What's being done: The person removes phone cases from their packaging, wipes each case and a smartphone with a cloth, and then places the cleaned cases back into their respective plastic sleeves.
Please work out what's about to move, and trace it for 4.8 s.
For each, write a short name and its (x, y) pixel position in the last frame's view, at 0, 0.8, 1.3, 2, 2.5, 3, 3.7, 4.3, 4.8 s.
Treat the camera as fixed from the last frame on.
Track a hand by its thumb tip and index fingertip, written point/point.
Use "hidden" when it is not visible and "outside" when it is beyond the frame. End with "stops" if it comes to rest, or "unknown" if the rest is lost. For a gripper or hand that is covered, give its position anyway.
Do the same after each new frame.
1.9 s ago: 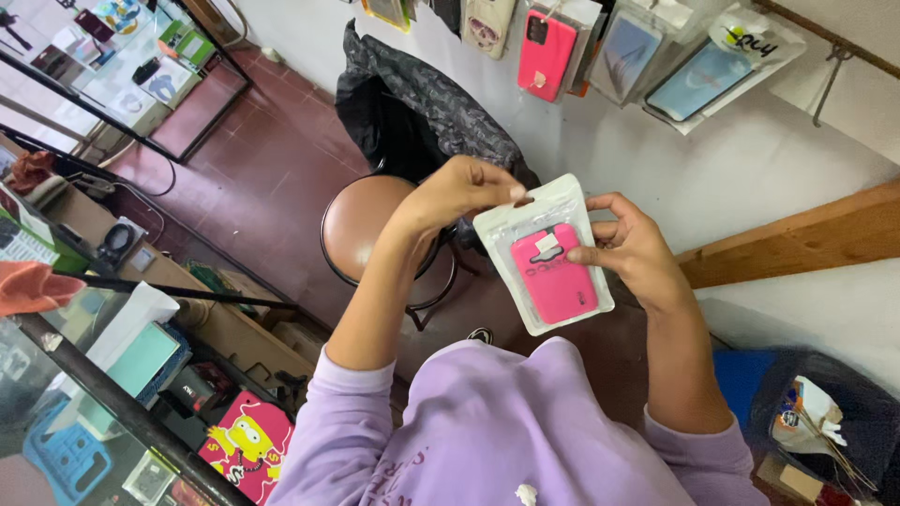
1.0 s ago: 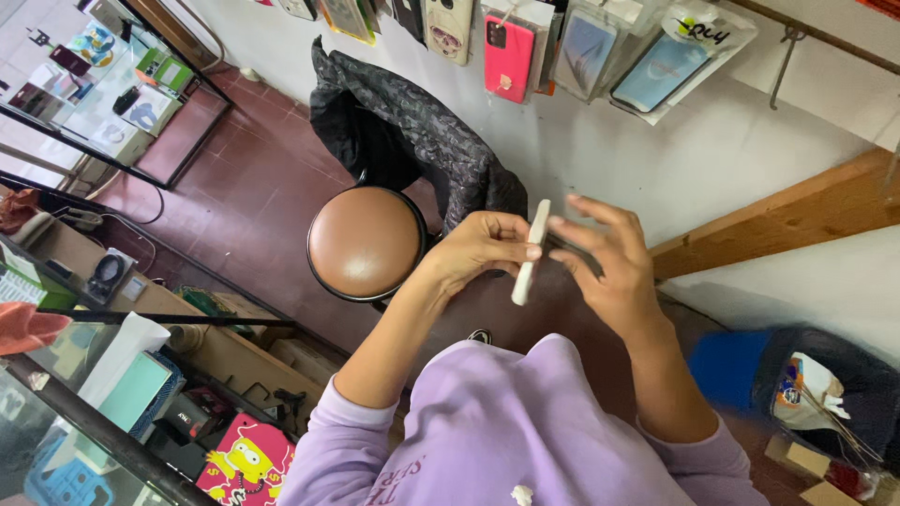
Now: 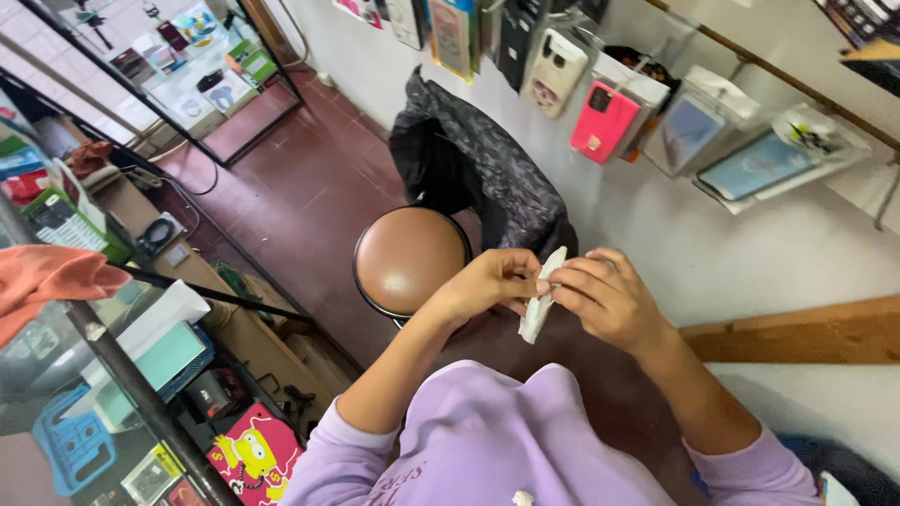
pink phone case with black trim: hidden hidden (431, 337) hidden hidden hidden outside outside outside
white plastic sleeve printed 'case': (541, 295) (456, 276) (421, 324) (389, 504) outside outside outside outside outside
left hand: (548, 290)/(544, 291) (453, 264)/(443, 267) (422, 322)/(413, 328) (465, 505)/(307, 490) outside outside outside outside outside
right hand: (559, 289)/(554, 293) (468, 253)/(467, 257) (432, 324)/(433, 313) (406, 446)/(411, 437) outside outside outside outside outside/(108, 502)

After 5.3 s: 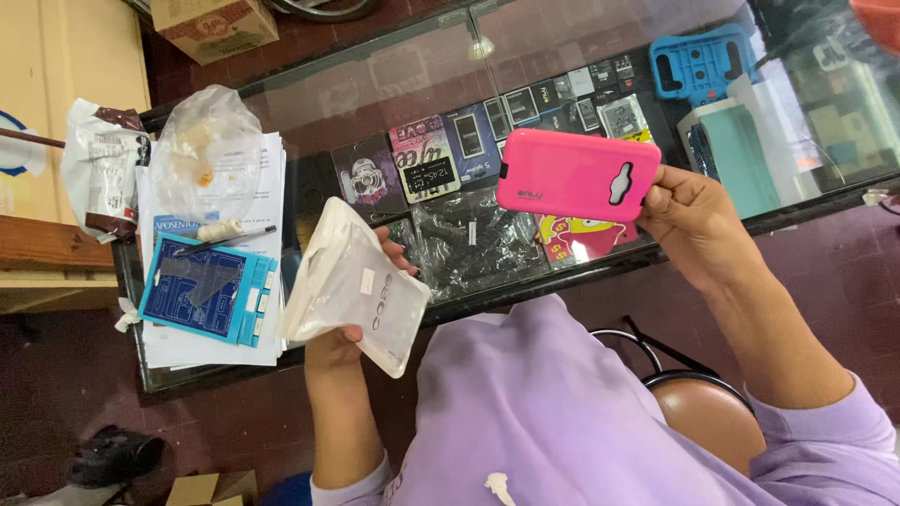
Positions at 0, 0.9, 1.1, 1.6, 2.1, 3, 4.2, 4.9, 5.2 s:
pink phone case with black trim: (578, 176) (591, 132) (605, 155) (586, 156) (581, 174) (608, 209) (488, 251) (440, 285) (444, 283)
white plastic sleeve printed 'case': (356, 288) (449, 296) (470, 298) (433, 262) (425, 265) (445, 277) (414, 300) (435, 281) (440, 270)
left hand: (362, 332)/(385, 228) (404, 299)/(489, 263) (470, 345)/(479, 266) (463, 291)/(442, 214) (494, 305)/(462, 201) (471, 323)/(454, 223) (413, 342)/(473, 233) (400, 298)/(474, 217) (393, 290)/(486, 188)
right hand: (649, 196)/(618, 181) (654, 144)/(623, 111) (662, 141)/(643, 117) (649, 150)/(638, 132) (643, 169)/(642, 153) (676, 190)/(672, 173) (554, 176)/(526, 191) (463, 241)/(444, 234) (472, 218)/(434, 168)

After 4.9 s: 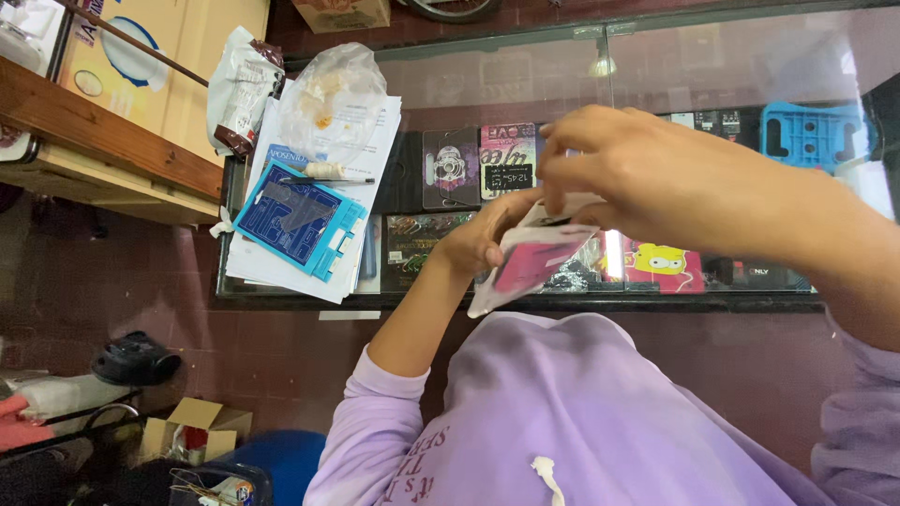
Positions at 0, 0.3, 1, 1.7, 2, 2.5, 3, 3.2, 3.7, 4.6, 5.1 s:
pink phone case with black trim: (534, 261) (539, 260) (560, 235) (592, 235) (636, 230) (676, 266) (726, 311) (739, 372) outside outside outside
white plastic sleeve printed 'case': (529, 257) (539, 247) (563, 228) (603, 216) (635, 214) (711, 234) (729, 299) (733, 353) outside outside outside
left hand: (499, 261)/(578, 210) (497, 250)/(600, 185) (530, 263)/(545, 177) (601, 196)/(595, 191) (652, 207)/(647, 197) (726, 229)/(734, 213) (746, 310)/(761, 304) (731, 366)/(754, 364) outside outside outside
right hand: (572, 225)/(555, 214) (587, 205)/(568, 150) (606, 217)/(612, 209) (630, 221)/(643, 180) (669, 202)/(676, 199) (752, 239)/(765, 234) (813, 326)/(780, 316) (802, 398)/(778, 383) outside outside outside

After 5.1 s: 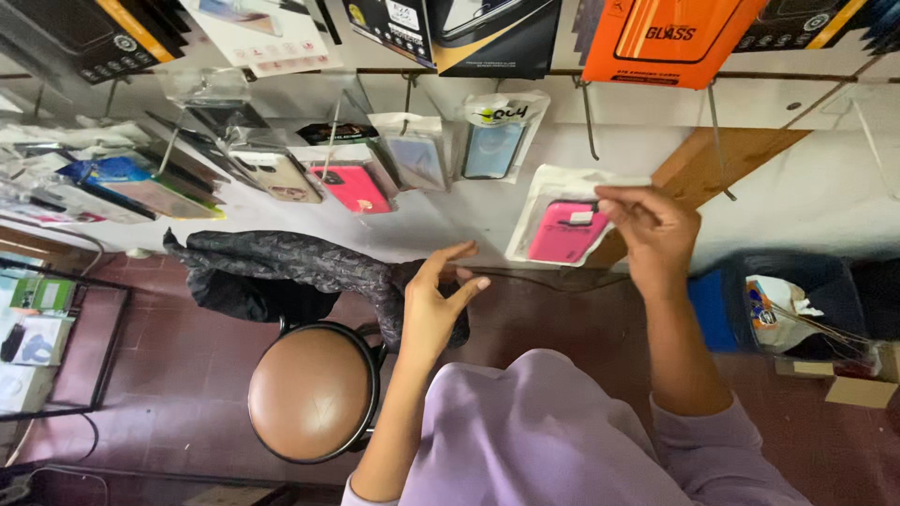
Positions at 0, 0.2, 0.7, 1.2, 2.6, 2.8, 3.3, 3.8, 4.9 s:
pink phone case with black trim: (568, 232) (583, 225) (579, 213) (575, 199) (578, 181) (556, 192) stops
white plastic sleeve printed 'case': (570, 218) (583, 210) (576, 198) (573, 187) (576, 170) (553, 186) stops
left hand: (487, 281)/(471, 242) (486, 285)/(477, 254) (470, 291)/(470, 271) (465, 295)/(466, 277) (457, 327)/(458, 310) (461, 324)/(462, 308) (456, 323)/(460, 308) (447, 324)/(451, 308) (445, 324)/(447, 307)
right hand: (596, 201)/(597, 192) (614, 187)/(612, 177) (606, 177)/(604, 166) (599, 160)/(599, 148) (608, 157)/(612, 150) (628, 129)/(622, 128) (525, 91)/(525, 81) (521, 76)/(517, 69) (523, 80)/(527, 61)

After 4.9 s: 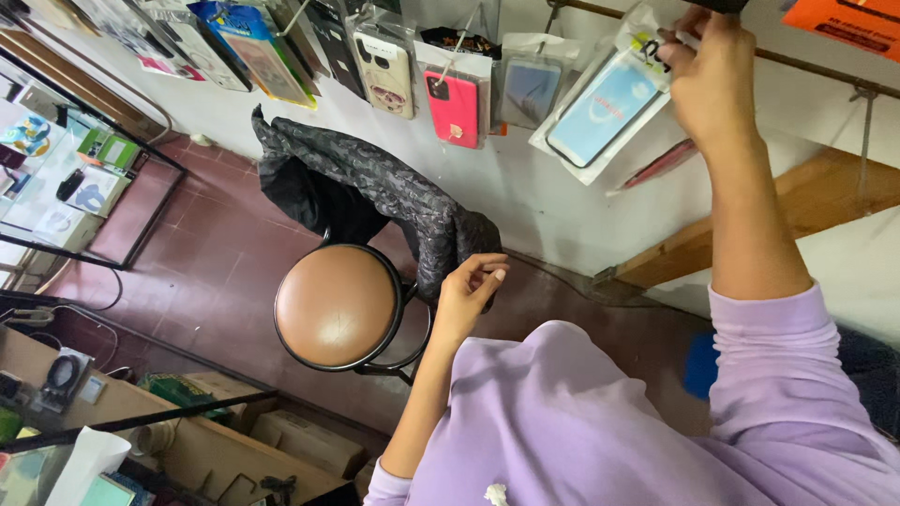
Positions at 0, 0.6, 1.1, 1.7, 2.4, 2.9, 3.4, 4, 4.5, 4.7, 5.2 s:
black phone case with light blue insert: (605, 112) (612, 127) (587, 163) hidden hidden hidden (296, 467) outside outside outside outside
white plastic sleeve with black and yellow logo: (613, 97) (620, 109) (593, 142) (526, 323) (506, 327) (386, 364) outside outside outside outside outside
left hand: (501, 274)/(506, 260) (501, 274)/(506, 262) (486, 259)/(493, 248) (539, 390)/(539, 262) (535, 372)/(522, 273) (448, 367)/(390, 306) outside outside outside outside outside
right hand: (667, 49)/(682, 28) (677, 50)/(695, 28) (645, 92)/(658, 74) (581, 307)/(562, 322) (559, 342)/(547, 333) (386, 351)/(407, 342) (348, 449)/(247, 392) outside outside outside outside

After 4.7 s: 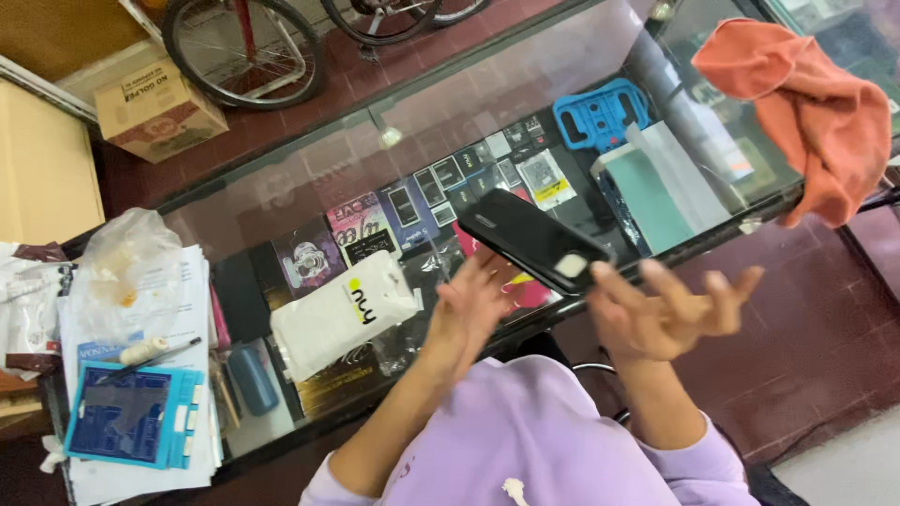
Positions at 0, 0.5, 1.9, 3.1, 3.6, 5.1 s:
black phone case with light blue insert: (533, 242) (529, 219) (498, 308) hidden (476, 315) (409, 314)
orange cloth: (804, 110) (791, 85) (652, 251) (584, 299) (484, 275) (460, 343)
left hand: (465, 294)/(495, 249) (468, 219)/(549, 197) (441, 320)/(521, 287) (463, 322)/(496, 292) (426, 303)/(466, 274) (370, 322)/(432, 297)
right hand: (589, 287)/(636, 288) (724, 152)/(779, 104) (530, 270)/(525, 266) (469, 332)/(467, 325) (479, 319)/(454, 316) (456, 390)/(426, 402)

